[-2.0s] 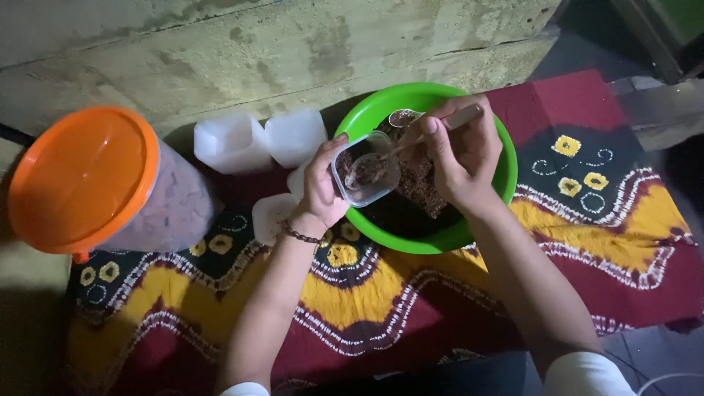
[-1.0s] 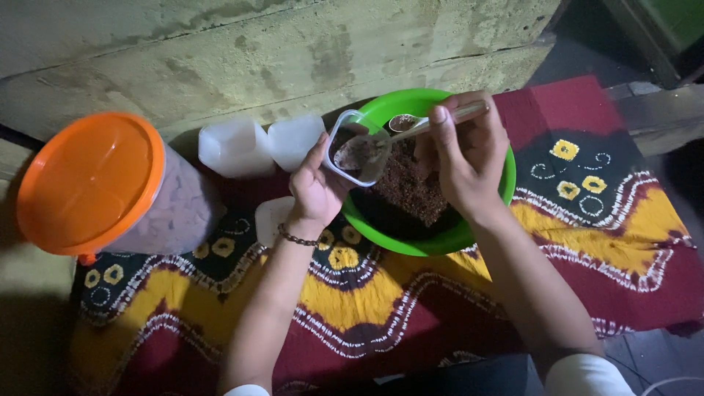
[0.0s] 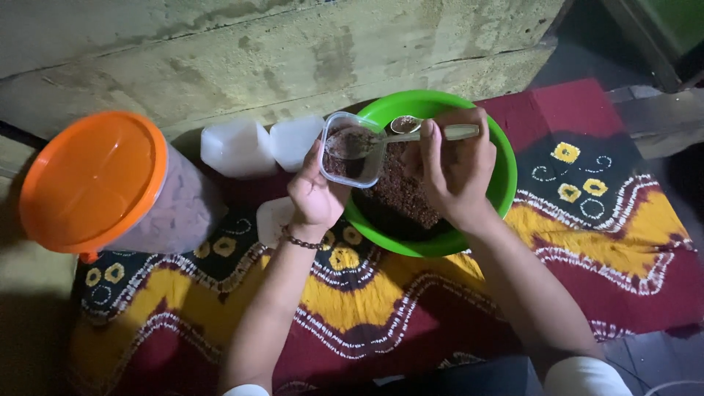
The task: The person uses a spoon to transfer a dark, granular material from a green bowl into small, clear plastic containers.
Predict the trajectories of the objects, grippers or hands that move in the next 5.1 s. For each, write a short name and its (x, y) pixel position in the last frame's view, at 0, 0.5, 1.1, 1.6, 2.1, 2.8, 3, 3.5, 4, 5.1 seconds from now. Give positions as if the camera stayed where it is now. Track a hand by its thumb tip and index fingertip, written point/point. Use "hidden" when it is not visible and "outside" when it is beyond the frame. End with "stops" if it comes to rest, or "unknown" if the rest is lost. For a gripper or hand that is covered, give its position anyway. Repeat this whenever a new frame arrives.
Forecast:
small clear plastic container: (352, 150) (353, 149) (353, 144) (357, 139) (380, 147) (350, 265) (352, 267) (358, 262) stops
metal spoon: (405, 137) (407, 147) (397, 155) (401, 160) (465, 113) (469, 102) (449, 113) (442, 121) (442, 122) (426, 136)
left hand: (314, 150)/(336, 124) (315, 147)/(337, 117) (323, 144)/(351, 124) (319, 158)/(344, 123) (381, 184)/(364, 124) (358, 293)/(332, 248) (361, 295)/(337, 256) (361, 288)/(331, 241) (366, 300)/(326, 243) (335, 131)/(336, 118)
right hand: (429, 125)/(429, 121) (433, 141)/(433, 137) (414, 166)/(413, 173) (441, 157)/(432, 160) (521, 100)/(512, 98) (507, 80)/(515, 81) (479, 88)/(485, 89) (458, 95)/(462, 99) (453, 100)/(457, 102) (435, 118)/(433, 125)

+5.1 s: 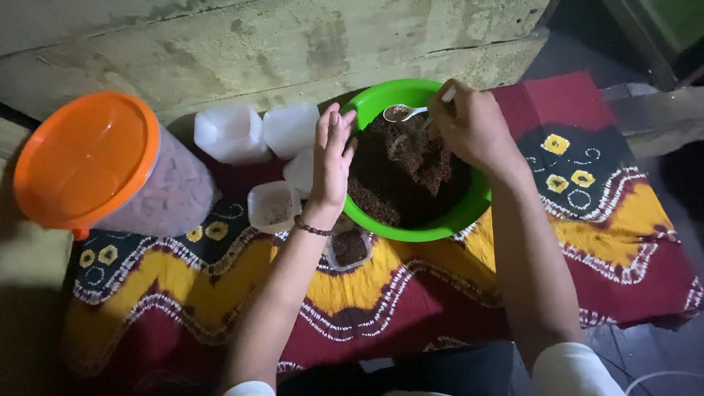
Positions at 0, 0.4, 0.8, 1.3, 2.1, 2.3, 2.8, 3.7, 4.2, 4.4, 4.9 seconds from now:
metal spoon: (425, 123) (421, 126) (416, 130) (418, 126) (413, 130) (425, 123) (425, 124) (362, 179) (347, 198) (343, 205) (334, 219)
left hand: (334, 115)/(334, 104) (337, 116)/(338, 104) (337, 118)/(338, 105) (338, 119)/(338, 107) (341, 120)/(331, 107) (342, 119)/(333, 107) (333, 123)/(369, 114) (295, 198)/(337, 161) (289, 239)/(322, 177) (290, 238)/(323, 176) (293, 224)/(317, 174)
right hand: (434, 105)/(432, 112) (418, 120)/(428, 125) (413, 126)/(413, 130) (428, 111)/(425, 115) (420, 116)/(417, 123) (431, 108)/(428, 124) (440, 97)/(442, 103) (364, 156)/(366, 164) (350, 179)/(353, 185) (344, 186)/(348, 192) (336, 205)/(340, 215)

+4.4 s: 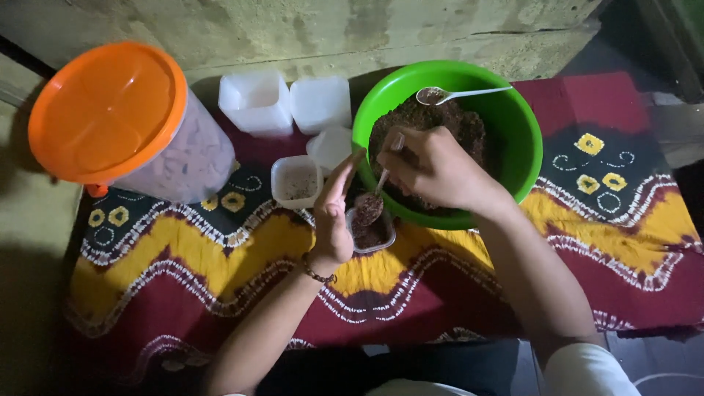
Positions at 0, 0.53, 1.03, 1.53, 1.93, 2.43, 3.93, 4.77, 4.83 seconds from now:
metal spoon: (382, 180) (374, 194) (372, 195) (373, 193) (373, 193) (370, 205) (456, 114) (448, 115) (449, 116)
left hand: (326, 209)/(360, 149) (330, 195)/(354, 147) (328, 191)/(352, 145) (329, 192)/(352, 145) (325, 191)/(352, 145) (337, 194)/(355, 145) (352, 196)/(358, 152) (399, 262)/(361, 205) (392, 268)/(362, 206)
right hand: (386, 161)/(388, 168) (378, 179)/(380, 189) (385, 181)/(369, 182) (390, 178)/(364, 165) (388, 184)/(360, 170) (380, 200)/(364, 205) (473, 85)/(473, 87) (460, 95)/(462, 99) (461, 96)/(462, 98)

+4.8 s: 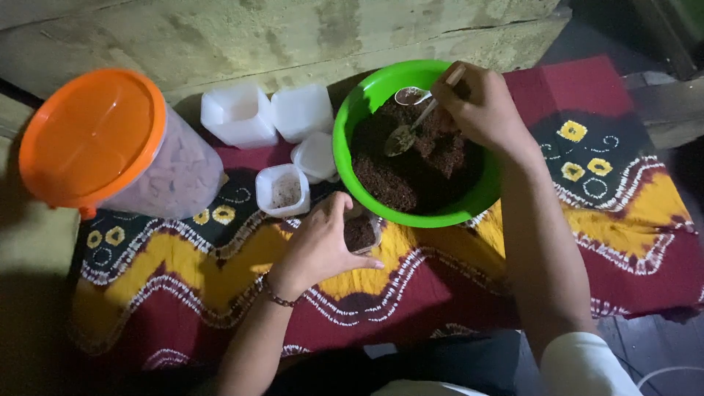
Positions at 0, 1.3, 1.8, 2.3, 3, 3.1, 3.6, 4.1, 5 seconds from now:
small clear plastic container: (361, 232) (381, 125) (384, 127) (390, 106) (380, 118) (381, 122) (383, 132) (382, 113) (385, 117)
metal spoon: (425, 113) (498, 49) (476, 55) (452, 78) (441, 107) (442, 114) (443, 124) (446, 135) (452, 123)
left hand: (381, 268)/(348, 208) (390, 160)/(368, 99) (397, 161)/(376, 105) (410, 141)/(381, 73) (390, 171)/(384, 85) (390, 174)/(386, 91) (390, 182)/(387, 104) (398, 166)/(360, 78) (394, 171)/(367, 85)
right hand: (435, 93)/(436, 95) (538, 23)/(538, 31) (519, 26)/(512, 35) (482, 43)/(480, 56) (464, 82)/(468, 48) (478, 88)/(477, 55) (486, 98)/(481, 103) (467, 145)/(493, 134) (477, 127)/(501, 120)

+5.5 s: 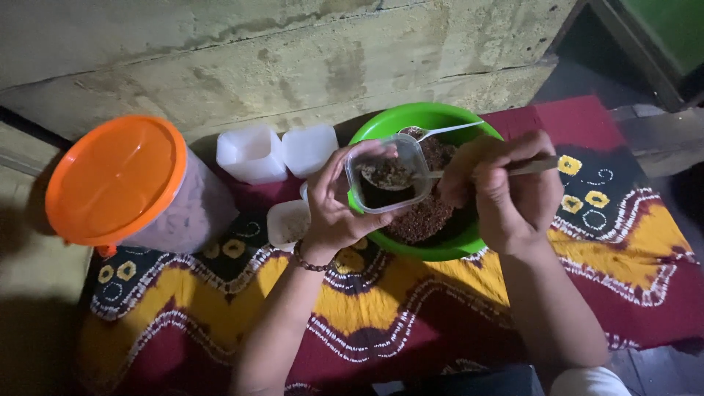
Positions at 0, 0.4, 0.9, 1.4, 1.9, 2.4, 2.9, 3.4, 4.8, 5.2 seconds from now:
small clear plastic container: (388, 174) (394, 179) (399, 175) (400, 178) (398, 190) (396, 199) (390, 196) (387, 192) (406, 215) (409, 208)
metal spoon: (451, 173) (447, 180) (460, 177) (456, 177) (462, 176) (469, 176) (445, 183) (448, 179) (447, 183) (451, 174)
left hand: (396, 217)/(375, 141) (400, 221)/(381, 145) (409, 214)/(394, 148) (409, 219)/(401, 153) (394, 239)/(381, 154) (364, 222)/(404, 162) (352, 206)/(376, 167) (342, 180)/(404, 170) (366, 197)/(409, 186) (369, 186)/(426, 181)
right hand: (487, 170)/(500, 165) (480, 178)/(488, 173) (505, 171)/(503, 171) (485, 172)/(490, 172) (514, 158)/(501, 150) (539, 152)/(522, 152) (482, 167)/(486, 171) (498, 138)/(490, 142) (478, 142)/(475, 139) (483, 126)/(477, 128)

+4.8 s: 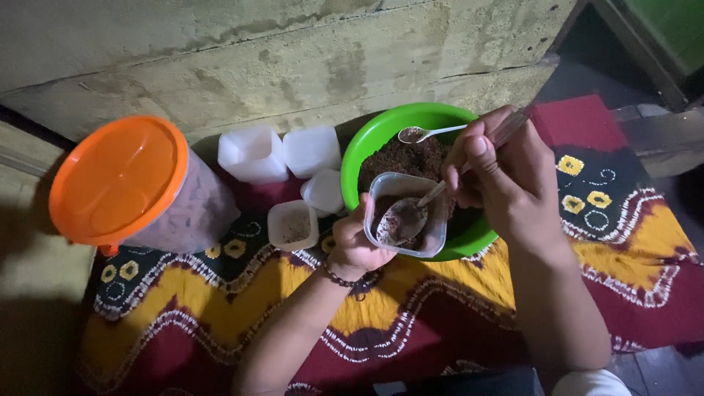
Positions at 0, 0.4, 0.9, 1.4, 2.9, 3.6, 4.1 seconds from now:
small clear plastic container: (406, 215) (409, 208) (412, 209) (413, 211) (395, 197) stops
metal spoon: (447, 183) (451, 173) (462, 169) (451, 173) (451, 177) (448, 183) (464, 180)
left hand: (367, 197)/(409, 186) (369, 186)/(426, 180) (375, 184)/(429, 182) (374, 189)/(413, 182) (353, 190)/(396, 169) (355, 195)/(382, 166) (353, 189)/(383, 164)
right hand: (477, 141)/(474, 138) (482, 126)/(476, 128) (501, 118)/(494, 117) (470, 132)/(472, 135) (476, 163)/(487, 148) (470, 177)/(483, 167) (510, 162)/(514, 158)

